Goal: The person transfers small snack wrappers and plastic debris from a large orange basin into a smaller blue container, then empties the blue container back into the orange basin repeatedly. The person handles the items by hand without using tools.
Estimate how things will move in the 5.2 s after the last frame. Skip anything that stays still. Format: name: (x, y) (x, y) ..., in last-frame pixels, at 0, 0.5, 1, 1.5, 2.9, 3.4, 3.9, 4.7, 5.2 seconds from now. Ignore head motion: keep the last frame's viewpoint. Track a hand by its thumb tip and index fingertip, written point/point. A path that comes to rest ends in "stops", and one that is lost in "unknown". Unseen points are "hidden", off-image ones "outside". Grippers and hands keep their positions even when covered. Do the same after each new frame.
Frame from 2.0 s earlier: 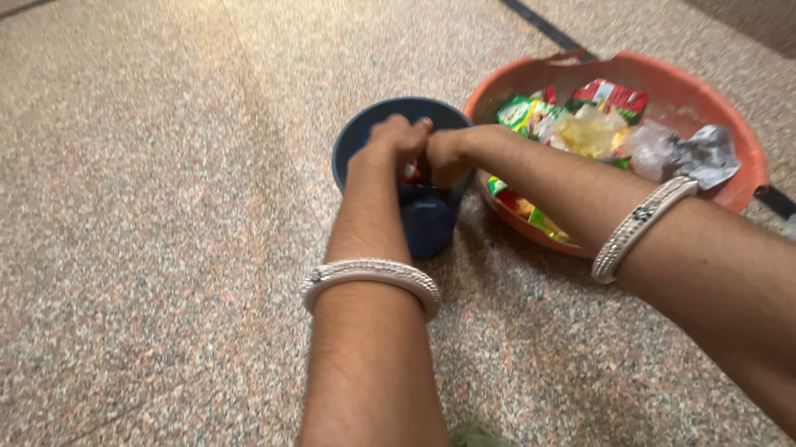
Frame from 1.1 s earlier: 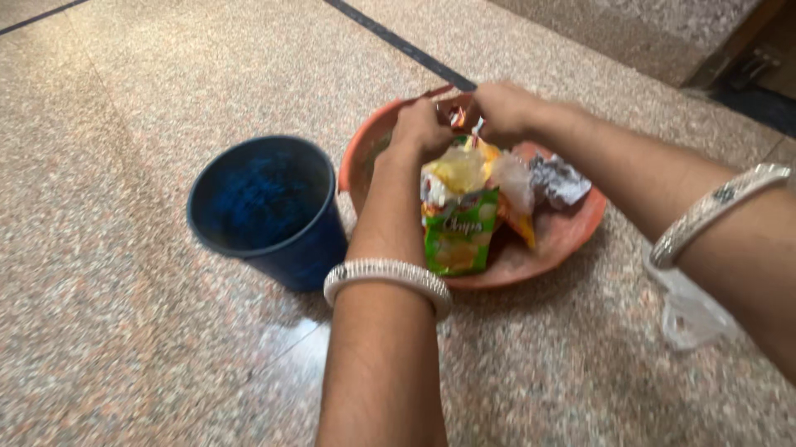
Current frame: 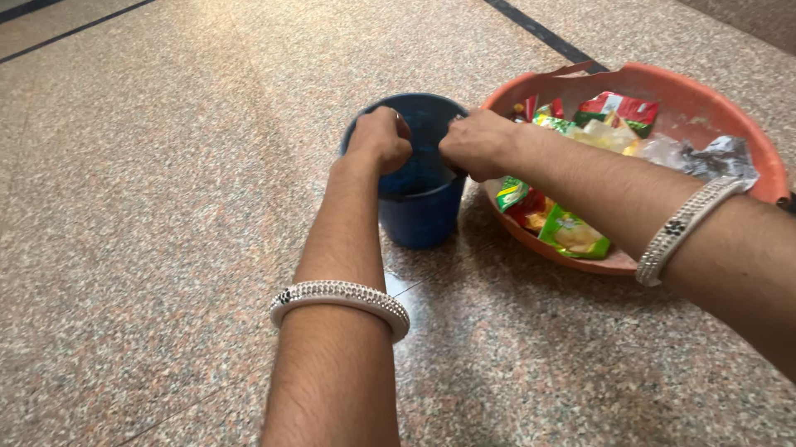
blue plastic bucket: (412, 171) (427, 192) (464, 230) (457, 225) (473, 222) (473, 222) (455, 208) (458, 214) (458, 214)
left hand: (397, 147)/(406, 136) (402, 153)/(403, 145) (438, 186)/(438, 189) (453, 197)/(452, 199) (601, 114)/(608, 91) (451, 161)/(449, 151) (476, 184)/(458, 193) (469, 183)/(451, 185) (462, 189)/(444, 194)
right hand: (476, 169)/(467, 172) (446, 201)/(439, 210) (480, 250)/(482, 265) (458, 243)/(457, 246) (623, 123)/(613, 96) (473, 185)/(471, 168) (450, 255)/(450, 250) (440, 258)/(440, 254) (441, 258)/(439, 255)

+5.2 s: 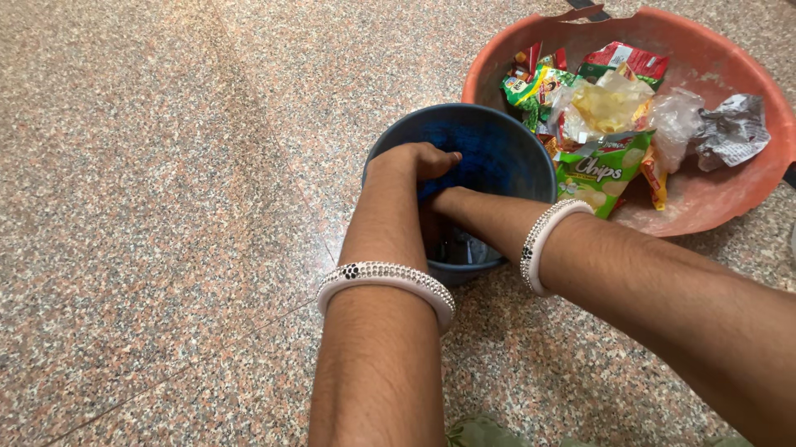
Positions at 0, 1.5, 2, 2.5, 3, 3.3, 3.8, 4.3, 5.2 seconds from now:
blue plastic bucket: (461, 192) (484, 201) stops
green and silver wrapper piece: hidden (650, 9) (658, 128) stops
small green wrapper scrap: hidden hidden hidden hidden (436, 225) (436, 225) hidden hidden (490, 184)
left hand: (459, 157)/(435, 161) outside/(575, 20) (620, 100)/(622, 72) (573, 84)/(563, 58) (440, 161)/(435, 143) (444, 195)/(441, 184) (439, 200)/(437, 195) (438, 192)/(436, 190) (500, 129)/(499, 136)
right hand: (429, 233)/(426, 229) (638, 37)/(619, 37) (686, 107)/(658, 97) (588, 106)/(572, 81) (460, 194)/(459, 176) (481, 218)/(479, 206) (468, 227)/(465, 218) (456, 237)/(453, 230) (537, 193)/(512, 187)

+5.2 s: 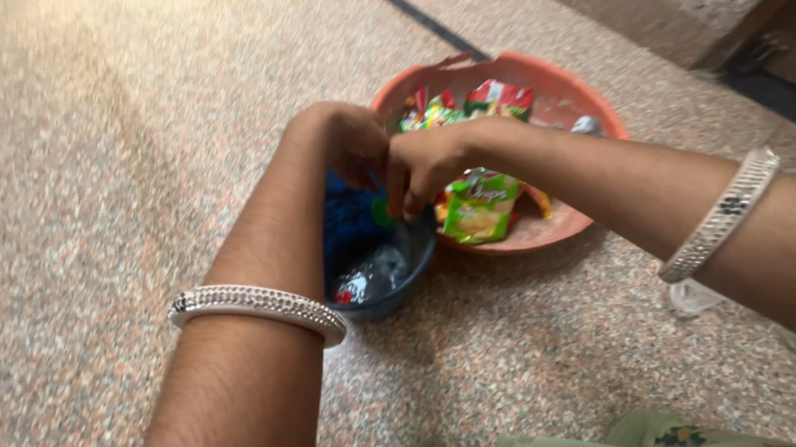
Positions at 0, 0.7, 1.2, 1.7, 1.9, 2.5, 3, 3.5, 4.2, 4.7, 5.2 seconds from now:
blue plastic bucket: (367, 242) (367, 242) (367, 242) (350, 231) (350, 232) (357, 235) (406, 252) (349, 199) (406, 238) (393, 241) (391, 238)
small green wrapper scrap: (382, 211) (468, 219) (520, 223) stops
left hand: (382, 164)/(387, 169) (483, 97)/(488, 78) (385, 155)/(380, 145) (343, 171)/(341, 158) (342, 172)/(339, 160) (352, 176)/(346, 149) (380, 214)/(375, 213) (336, 189)/(327, 179) (391, 211)/(378, 207) (386, 207)/(378, 198) (383, 202)/(374, 194)
right hand: (419, 214)/(400, 211) (517, 95)/(507, 76) (398, 184)/(400, 170) (378, 174)/(353, 142) (375, 176)/(348, 141) (367, 167)/(348, 144) (401, 220)/(394, 202) (394, 209)/(383, 205) (423, 269)/(408, 260) (408, 270)/(396, 262) (411, 265)/(401, 256)

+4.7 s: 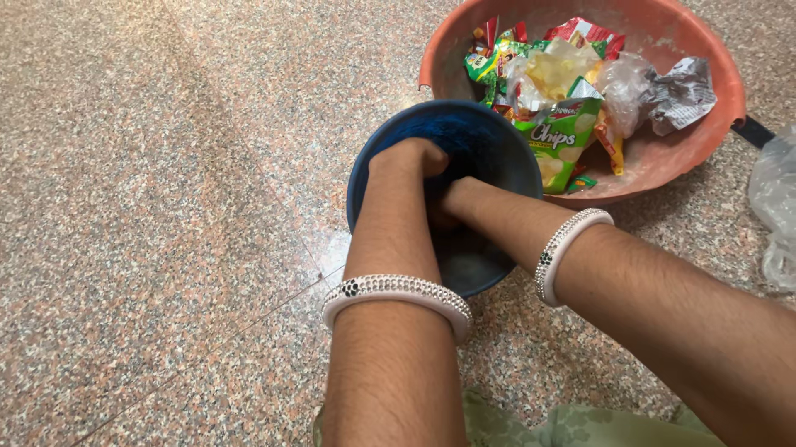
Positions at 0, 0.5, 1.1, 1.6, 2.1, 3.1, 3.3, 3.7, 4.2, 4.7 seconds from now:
blue plastic bucket: (444, 199) (442, 195) (410, 163) (410, 163) (410, 163) (405, 164) (405, 68) outside (511, 19) (487, 31)
left hand: (438, 161)/(428, 151) (434, 155)/(424, 146) (440, 23)/(423, 61) outside/(604, 18) (480, 49)/(465, 29) (370, 107)/(368, 97) (427, 18)/(427, 1) outside (472, 11)/outside (441, 15)/(426, 15)
right hand: (454, 230)/(442, 221) (458, 226)/(448, 215) (452, 146)/(431, 127) (639, 53)/(632, 40) (489, 83)/(495, 82) (399, 45)/(424, 93) outside outside (584, 23)/(559, 13) (562, 33)/(550, 28)

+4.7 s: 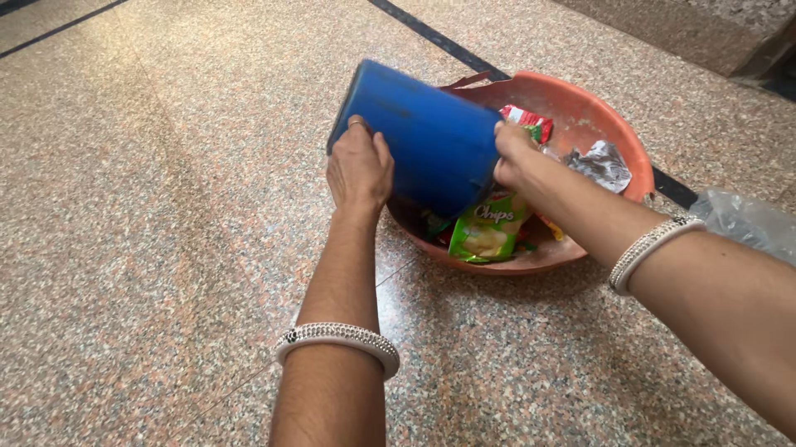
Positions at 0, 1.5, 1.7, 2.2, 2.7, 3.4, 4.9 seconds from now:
blue plastic bucket: (419, 137) (337, 236) (339, 231) (338, 225) (338, 225) (338, 225) (358, 226)
crumpled grey-white paper: (599, 166) (599, 166) (599, 166) (599, 166) (599, 166) (566, 125) hidden
left hand: (379, 129)/(369, 128) (290, 245)/(276, 234) (293, 222)/(283, 214) (319, 205)/(284, 180) (485, 111)/(479, 76) (541, 154)/(530, 100) (313, 176)/(338, 145)
right hand: (495, 126)/(485, 122) (419, 249)/(402, 249) (416, 243)/(403, 240) (408, 201)/(390, 195) (550, 119)/(526, 111) (567, 137)/(565, 133) (324, 218)/(314, 216)

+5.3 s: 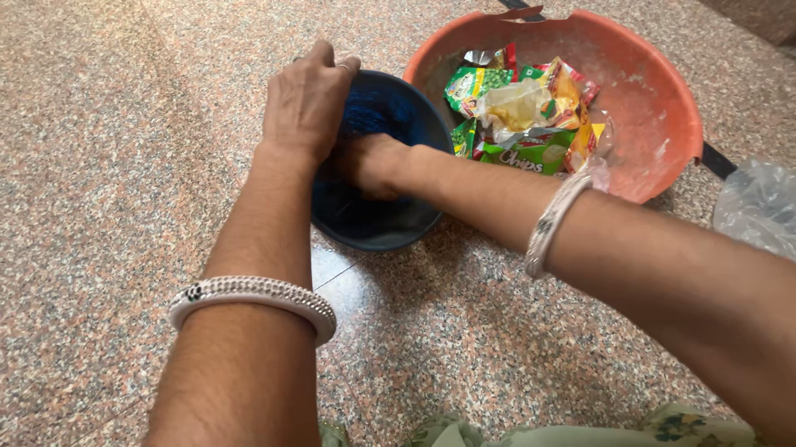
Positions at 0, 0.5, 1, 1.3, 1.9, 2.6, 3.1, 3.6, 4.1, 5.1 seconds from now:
blue plastic bucket: (373, 161) (366, 161) (361, 171) (362, 169) (367, 167) (371, 173) (366, 176) (360, 189) (370, 162) (379, 157)
crumpled grey-white paper: hidden hidden hidden hidden hidden hidden hidden (361, 236) (357, 200) (462, 72)
left hand: (329, 81)/(353, 60) (316, 93)/(337, 60) (330, 99)/(346, 70) (340, 102)/(355, 76) (346, 98)/(368, 72) (358, 99)/(378, 76) (361, 102)/(384, 78) (364, 110)/(376, 93) (330, 114)/(327, 73) (309, 90)/(312, 76)
right hand: (371, 184)/(340, 169) (390, 191)/(386, 189) (339, 184)/(338, 180) (337, 210)/(336, 208) (360, 222)/(362, 220) (344, 210)/(348, 211) (339, 219)/(345, 222) (319, 223)/(327, 226) (319, 181)/(330, 185) (455, 78)/(465, 64)

